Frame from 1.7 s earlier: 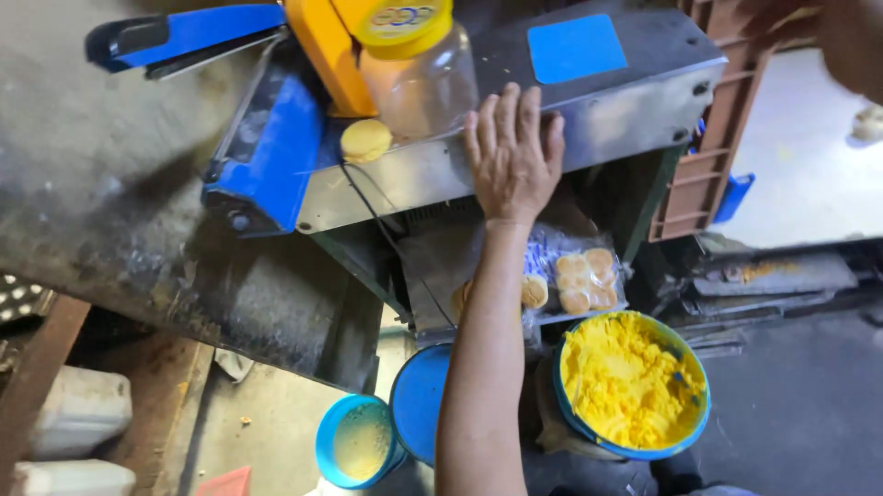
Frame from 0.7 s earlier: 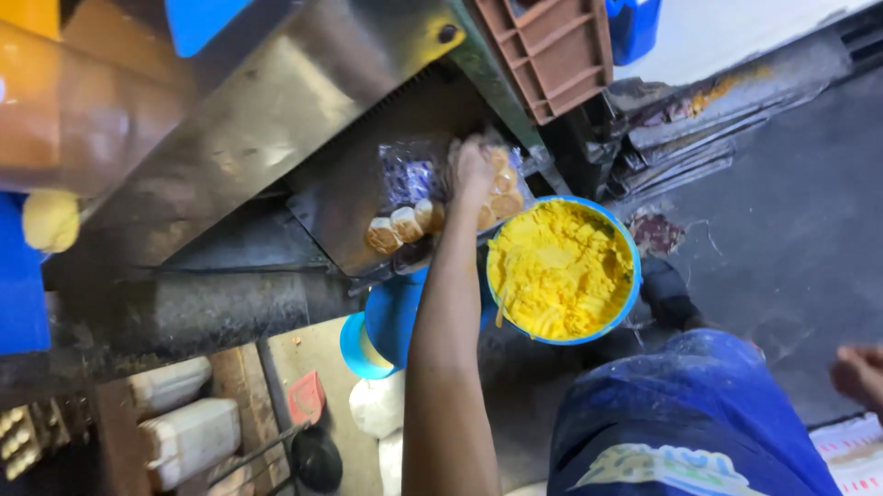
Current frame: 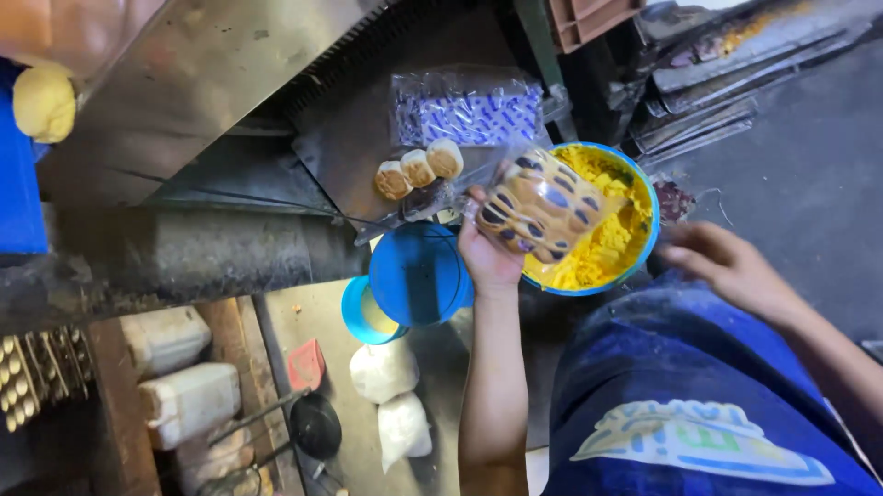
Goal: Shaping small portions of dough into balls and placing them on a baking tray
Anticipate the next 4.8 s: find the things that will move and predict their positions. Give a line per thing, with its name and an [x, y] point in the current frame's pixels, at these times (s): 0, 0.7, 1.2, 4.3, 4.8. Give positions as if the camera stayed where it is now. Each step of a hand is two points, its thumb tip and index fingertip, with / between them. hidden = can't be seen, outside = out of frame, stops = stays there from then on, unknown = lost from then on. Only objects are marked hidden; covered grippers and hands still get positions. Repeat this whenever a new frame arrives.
clear patterned bag of buns: [538, 204] [614, 246] [626, 238] [494, 123] [494, 123]
left hand: [473, 201]/[479, 199] [609, 245]/[596, 232] [591, 224]/[595, 226] [405, 182]/[391, 144] [670, 292]/[677, 271]
right hand: [678, 252]/[671, 229] [636, 279]/[638, 256] [646, 272]/[648, 247] unknown

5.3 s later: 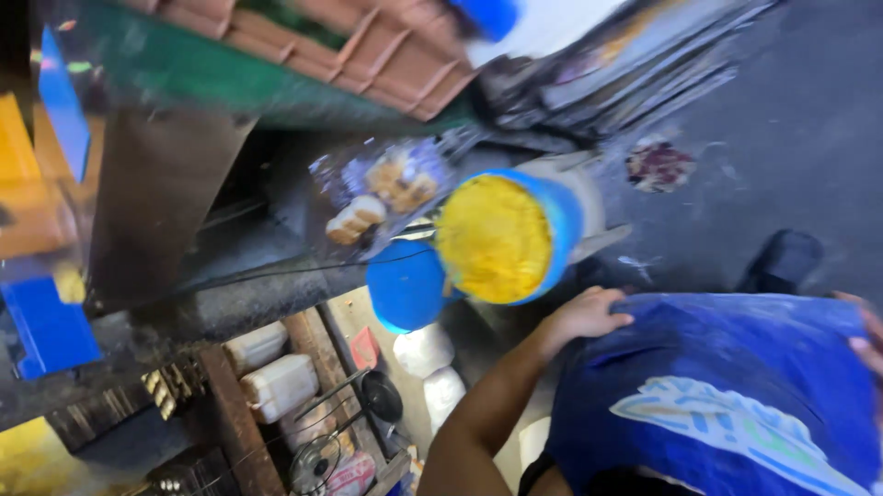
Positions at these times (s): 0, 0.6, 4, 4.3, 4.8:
left hand: [632, 318]/[625, 299] [850, 94]/[868, 74] outside outside outside
right hand: [862, 348]/[854, 306] outside unknown

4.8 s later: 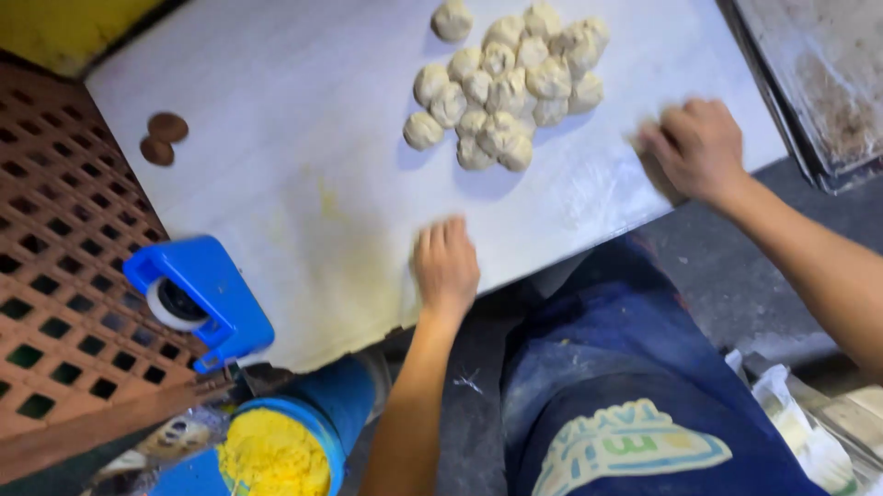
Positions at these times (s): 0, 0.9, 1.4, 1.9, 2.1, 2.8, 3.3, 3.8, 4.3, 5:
metal baking tray: [821, 76] [821, 76] [821, 76] [821, 76] [821, 76] [821, 76] outside outside [800, 55] [800, 55]
dough ball: [654, 134] [652, 87] [661, 97] [670, 109] [676, 109] [661, 136] outside outside outside outside
dough ball: [441, 237] [439, 172] [440, 183] [452, 209] [451, 234] [554, 210] [664, 157] [826, 93] [812, 52] outside
left hand: [462, 225]/[461, 210] [457, 170]/[449, 157] [457, 174]/[453, 165] [466, 199]/[462, 185] [460, 218]/[461, 210] [568, 214]/[553, 191] [699, 156]/[658, 138] [870, 81]/[814, 85] [848, 56]/[826, 25] outside
right hand: [646, 120]/[679, 131] [631, 88]/[675, 97] [642, 98]/[687, 102] [649, 118]/[687, 120] [656, 103]/[689, 118] [681, 160]/[673, 119] outside outside outside outside

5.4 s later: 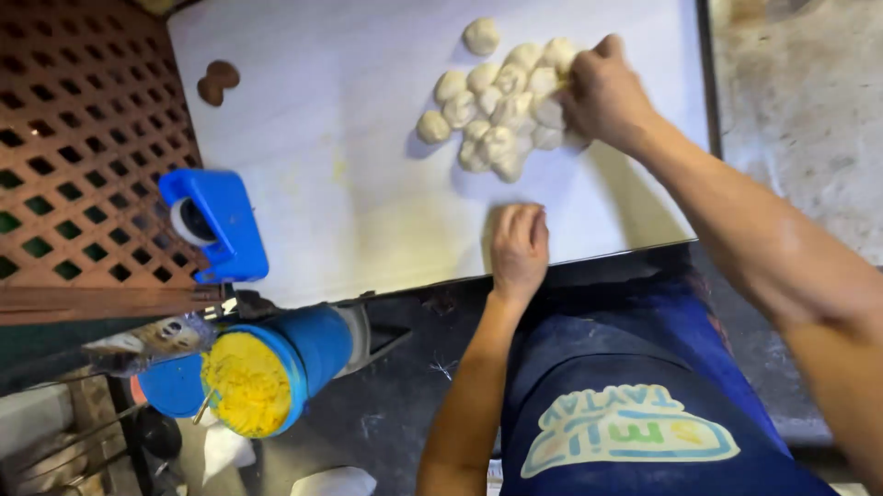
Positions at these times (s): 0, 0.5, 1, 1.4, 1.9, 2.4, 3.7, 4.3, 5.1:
dough ball: [571, 85] [599, 174] [623, 142] [622, 172] [635, 180] [638, 184] [634, 175] [629, 115] [636, 169]
dough ball: hidden [479, 156] [441, 208] [441, 218] [429, 233] [420, 235] [407, 237] [411, 169] [408, 221]
dough ball: hidden [519, 158] [474, 195] [482, 202] [450, 57] stops
left hand: [540, 216]/[543, 210] [522, 164]/[503, 172] [472, 205]/[455, 184] [483, 217]/[463, 197] [447, 231]/[448, 218] [441, 234]/[439, 229] [424, 231]/[422, 217] [425, 156]/[418, 146] [422, 211]/[425, 203]
right hand: [562, 95]/[576, 77] [598, 188]/[611, 159] [594, 141]/[633, 142] [625, 177]/[638, 174] [634, 167]/[639, 162] [625, 191]/[652, 196] [616, 180]/[649, 194] [612, 104]/[645, 129] [623, 170]/[648, 184]

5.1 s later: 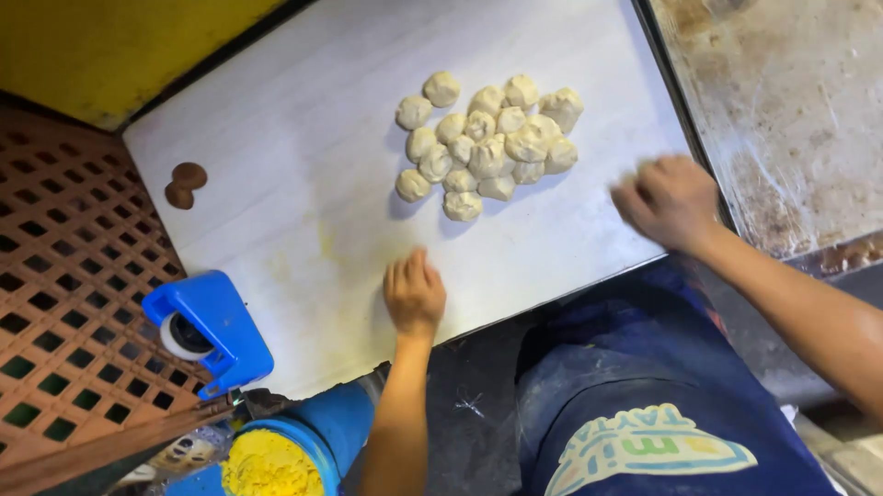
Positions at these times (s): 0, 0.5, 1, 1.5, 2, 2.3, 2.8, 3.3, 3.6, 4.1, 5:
dough ball: [635, 182] [650, 199] outside outside stops
dough ball: [410, 273] [448, 260] [845, 91] [838, 83] outside outside stops
dough ball: [560, 109] [560, 109] [560, 109] [560, 109] [560, 109] [583, 106] [615, 175] [614, 180] [621, 135] [606, 140] [610, 138]
dough ball: [462, 205] [462, 205] [462, 205] [462, 205] [462, 205] [462, 205] [472, 190] [435, 267] [424, 217] [415, 228] [411, 223]
left hand: [424, 261]/[425, 252] [459, 273]/[446, 242] [875, 103]/[881, 31] outside [731, 119]/[730, 80] [551, 250]/[544, 237] [475, 197]/[467, 184] [432, 240]/[428, 244] [436, 210]/[429, 200] [426, 218]/[419, 209] [422, 212]/[417, 206]
right hand: [620, 183]/[649, 193] [658, 217]/[642, 191] outside outside [839, 13]/outside [591, 99]/[581, 54] [597, 188]/[612, 167] [612, 153]/[635, 162] [602, 131]/[628, 141] [582, 136]/[613, 147] [586, 131]/[621, 146]

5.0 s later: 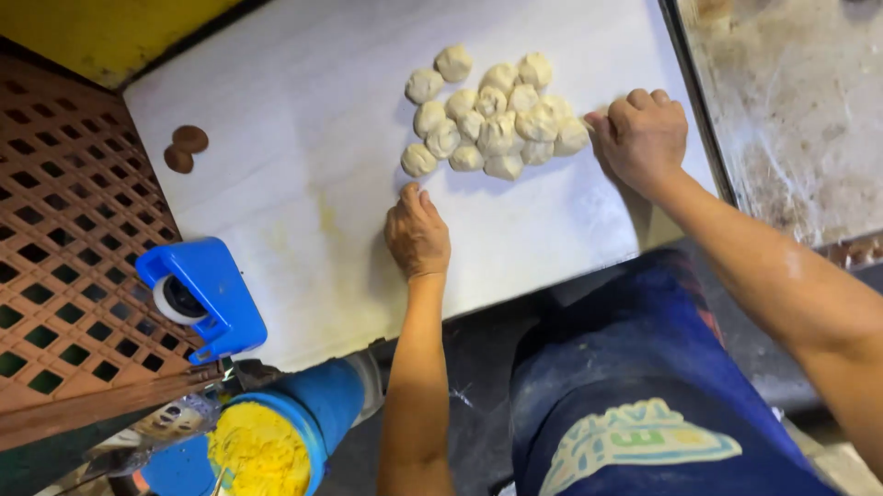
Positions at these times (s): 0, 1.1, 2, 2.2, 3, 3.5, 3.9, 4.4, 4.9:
dough ball: [611, 121] [637, 179] [614, 184] [636, 193] outside stops
dough ball: [411, 207] [414, 286] [448, 245] [448, 255] [795, 9] [787, 7] [788, 14] stops
dough ball: [570, 135] [570, 135] [570, 135] [570, 135] [570, 135] [570, 135] [570, 135] [565, 143] [591, 197]
left hand: [422, 194]/[417, 188] [429, 275]/[429, 267] [465, 233]/[457, 221] [459, 261]/[451, 230] [816, 10]/outside [805, 11]/outside [793, 70]/[776, 23] [549, 239]/[549, 240] [525, 99]/[528, 92]
right hand: [588, 112]/[622, 128] [615, 193]/[654, 196] [613, 205]/[615, 188] [653, 203]/[641, 168] outside outside outside [553, 166]/[565, 133] [586, 205]/[612, 175]

